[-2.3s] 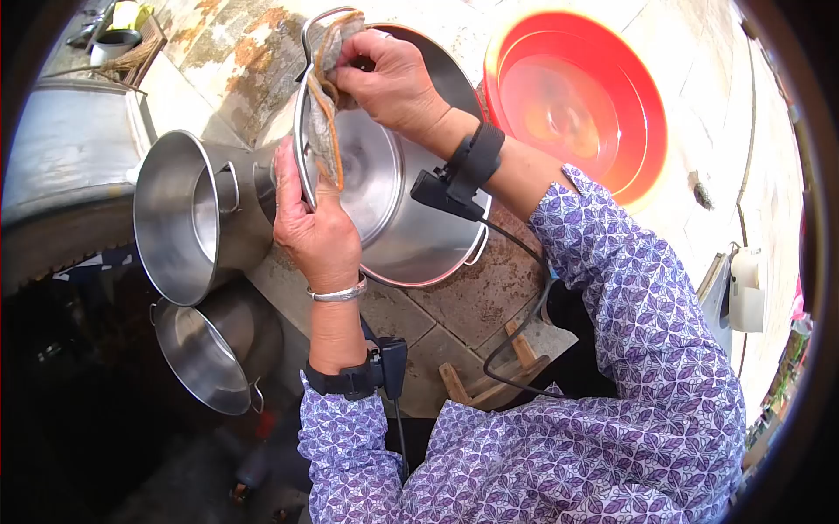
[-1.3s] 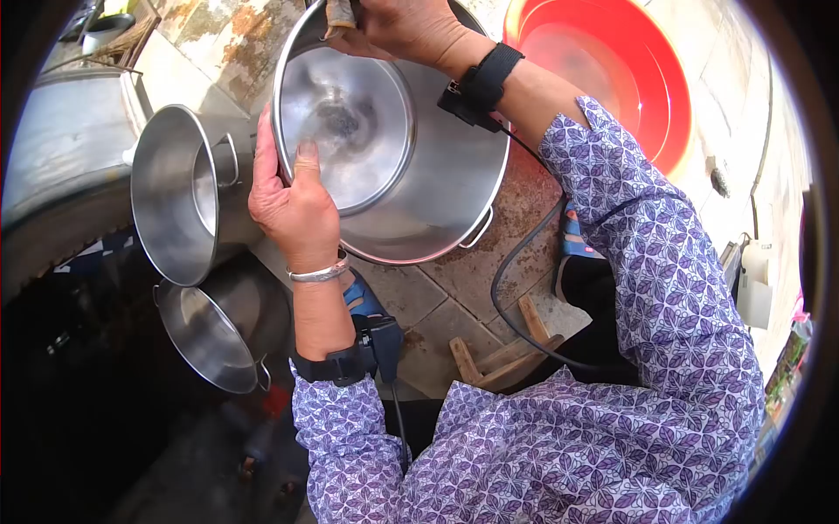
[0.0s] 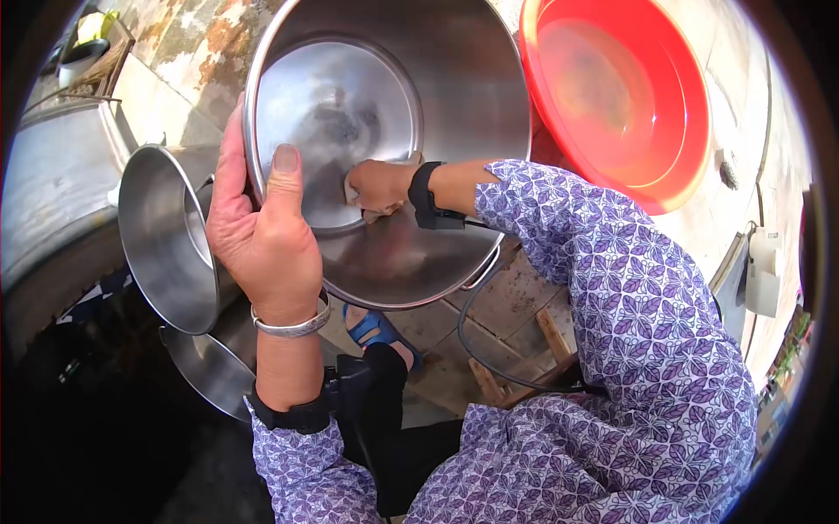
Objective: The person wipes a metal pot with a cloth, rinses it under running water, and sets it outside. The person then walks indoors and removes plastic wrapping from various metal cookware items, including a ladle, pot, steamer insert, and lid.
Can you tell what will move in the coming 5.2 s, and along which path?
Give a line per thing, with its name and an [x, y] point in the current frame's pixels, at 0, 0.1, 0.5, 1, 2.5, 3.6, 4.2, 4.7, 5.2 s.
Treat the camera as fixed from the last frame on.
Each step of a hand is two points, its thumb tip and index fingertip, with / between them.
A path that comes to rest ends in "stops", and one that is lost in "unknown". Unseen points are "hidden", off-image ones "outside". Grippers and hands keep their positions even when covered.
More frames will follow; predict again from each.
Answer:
large stainless steel pot: [387, 144] [383, 151] [374, 143] [377, 139] [386, 156] [408, 106] [404, 104] [398, 106] [393, 115]
grey-brown cleaning cloth: [367, 196] [369, 192] [379, 174] [403, 112] [406, 141] [601, 66] [579, 101] [581, 131] [555, 159]
left hand: [287, 144]/[248, 102] [290, 143]/[255, 105] [275, 132]/[241, 98] [300, 116]/[256, 70] [293, 110]/[253, 73] [265, 101]/[238, 75] [254, 99]/[232, 73] [247, 112]/[223, 87] [251, 124]/[221, 97]
right hand: [367, 199]/[367, 196] [313, 216]/[306, 207] [377, 207]/[383, 211] [428, 134]/[421, 132] [417, 156]/[402, 138] [615, 102]/[603, 93] [605, 107]/[598, 86] [603, 113]/[600, 109] [578, 178]/[580, 173]

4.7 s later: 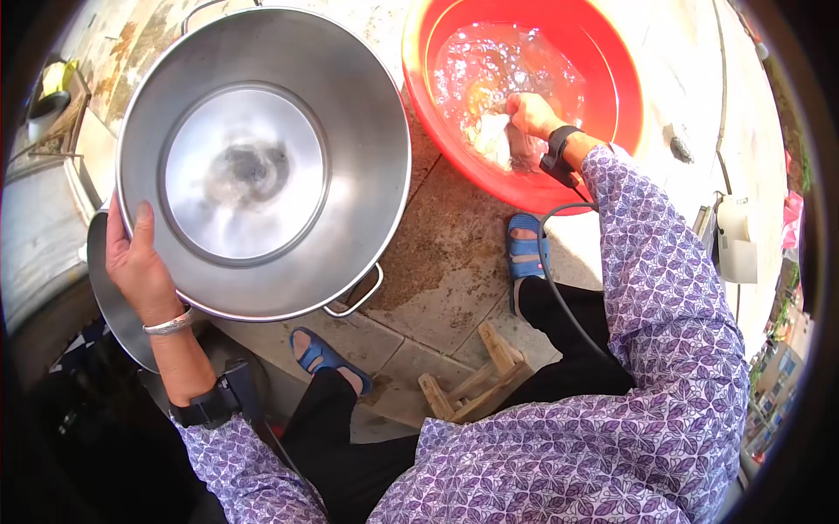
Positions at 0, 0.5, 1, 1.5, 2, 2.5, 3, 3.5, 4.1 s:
large stainless steel pot: [262, 164] [252, 176] [231, 201] [197, 193] [205, 190] [208, 182] [214, 183] [222, 200] [223, 208]
grey-brown cleaning cloth: [493, 136] [458, 172] [290, 201] [244, 103] [224, 50] [251, 42] [277, 46] [120, 205] [251, 294]
left hand: [142, 200]/[128, 179] [146, 209]/[127, 188] [135, 230]/[127, 213] [127, 227]/[123, 211] [154, 224]/[128, 200] [152, 230]/[119, 204] [154, 242]/[121, 205] [156, 235]/[126, 203] [149, 221]/[132, 195]
right hand: [515, 113]/[511, 109] [486, 187]/[487, 182] [332, 215]/[332, 215] [183, 280]/[187, 276] [221, 31]/[223, 33] [240, 17]/[243, 7] [283, 18]/[286, 11] [125, 186]/[120, 190] [232, 282]/[217, 274]

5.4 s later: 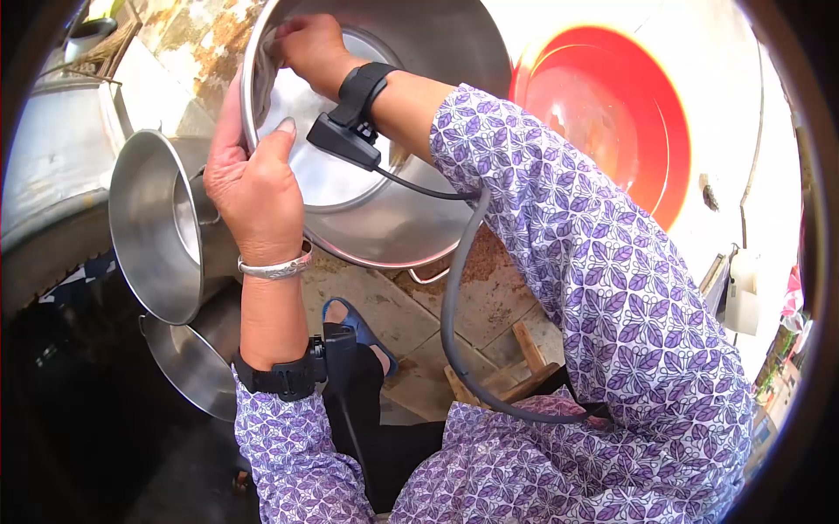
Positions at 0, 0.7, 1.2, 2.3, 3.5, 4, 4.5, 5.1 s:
large stainless steel pot: [374, 144] [387, 118] [371, 133] [347, 124] [368, 108] [357, 117] [335, 128] [362, 115]
grey-brown cleaning cloth: [267, 68] [278, 102] [406, 98] [459, 71] [346, 187] [579, 84] [592, 100] [592, 100]
left hand: [287, 120]/[254, 68] [310, 118]/[279, 59] [300, 120]/[271, 52] [242, 150]/[213, 97] [270, 128]/[227, 90] [270, 185]/[212, 127] [274, 199]/[199, 167] [250, 192]/[233, 151]
right hand: [268, 43]/[272, 39] [283, 140]/[269, 130] [411, 109]/[405, 99] [470, 101]/[471, 100] [346, 219]/[339, 217] [670, 100]/[651, 92] [482, 263]/[433, 228] [445, 237]/[438, 223]

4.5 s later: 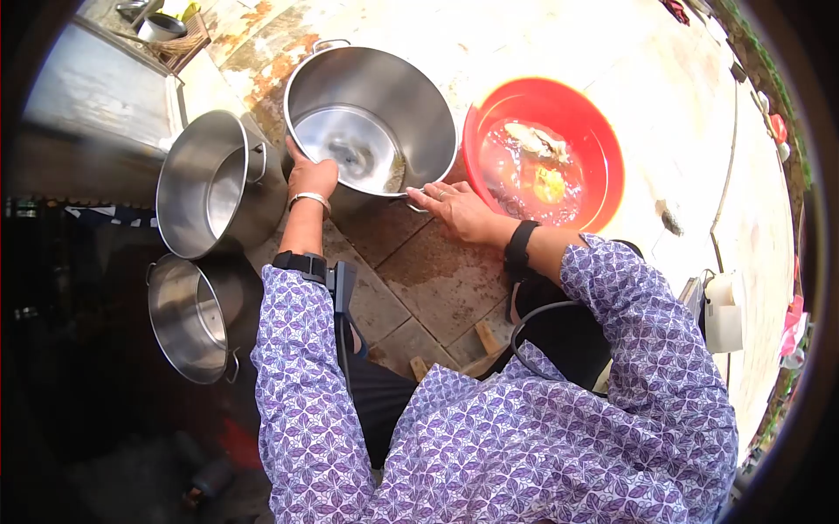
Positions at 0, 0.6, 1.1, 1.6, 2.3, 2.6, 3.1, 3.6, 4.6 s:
large stainless steel pot: [367, 131] [382, 127] [378, 142] [471, 92] [520, 80] [460, 93] [407, 111] [341, 139] outside
left hand: [327, 160]/[284, 134] [319, 148]/[314, 126] [318, 109]/[315, 92] [552, 95]/[554, 57] [514, 169]/[528, 129] [354, 233]/[355, 208] [334, 226]/[330, 203] [345, 230]/[342, 218] [75, 176]/[80, 177]
right hand: [441, 220]/[412, 189] [419, 212]/[416, 204] [417, 232]/[412, 228] [456, 228]/[449, 223] [518, 174]/[511, 142] [521, 104]/[503, 105] [492, 111]/[505, 117] [408, 145]/[415, 145] outside

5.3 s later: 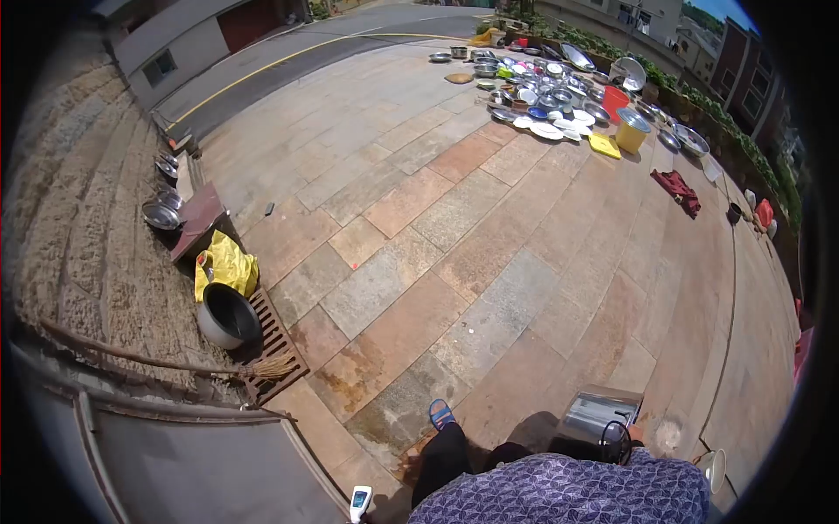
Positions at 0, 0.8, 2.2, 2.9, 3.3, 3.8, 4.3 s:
large stainless steel pot: [599, 419] [442, 200] [288, 106] [255, 100] [240, 101] [219, 105] [202, 109]
left hand: [359, 515]/[358, 512] [200, 94]/[196, 88] [203, 132]/[204, 135] [189, 139]/[189, 141] [182, 125]/[182, 126] [172, 122]/[172, 123] [163, 103]/[163, 104]
right hand: [618, 421]/[623, 427] [459, 195]/[464, 207] [293, 95]/[299, 96] [258, 91]/[261, 91] [243, 94]/[246, 94] [223, 98]/[224, 99] [206, 103]/[206, 103]

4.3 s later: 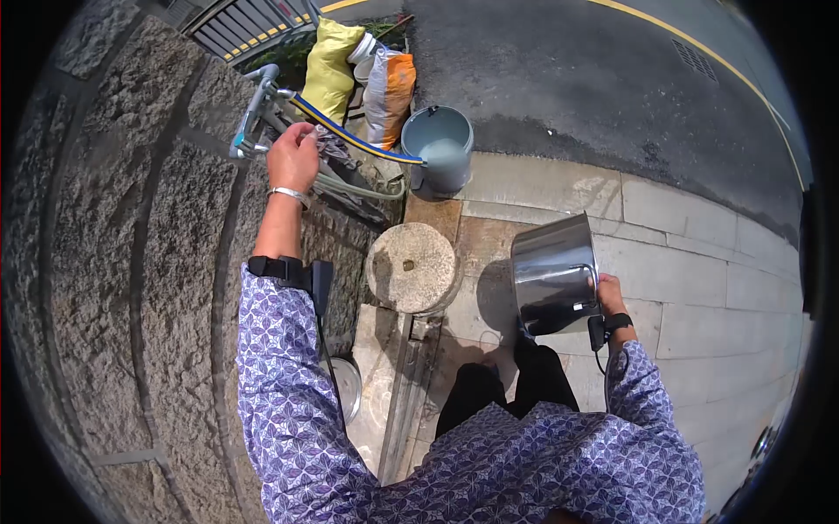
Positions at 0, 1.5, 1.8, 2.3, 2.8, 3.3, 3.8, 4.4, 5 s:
large stainless steel pot: [554, 275] [514, 212] [486, 186] [446, 173] [439, 165] [445, 175] [451, 178] [443, 176] [448, 194]
left hand: [312, 129]/[310, 125] [276, 83]/[258, 88] [275, 82]/[258, 88] [397, 207]/[396, 198] [419, 161]/[425, 164] [411, 165]/[416, 168] [403, 176]/[408, 178] [410, 209]/[410, 211] [426, 246]/[421, 234]
right hand: [589, 273]/[589, 276] [538, 214]/[537, 215] [499, 182]/[500, 181] [453, 157]/[453, 157] [426, 162]/[430, 163] [458, 200]/[465, 205] [461, 188]/[469, 187] [473, 196]/[475, 194] [467, 195]/[464, 194]

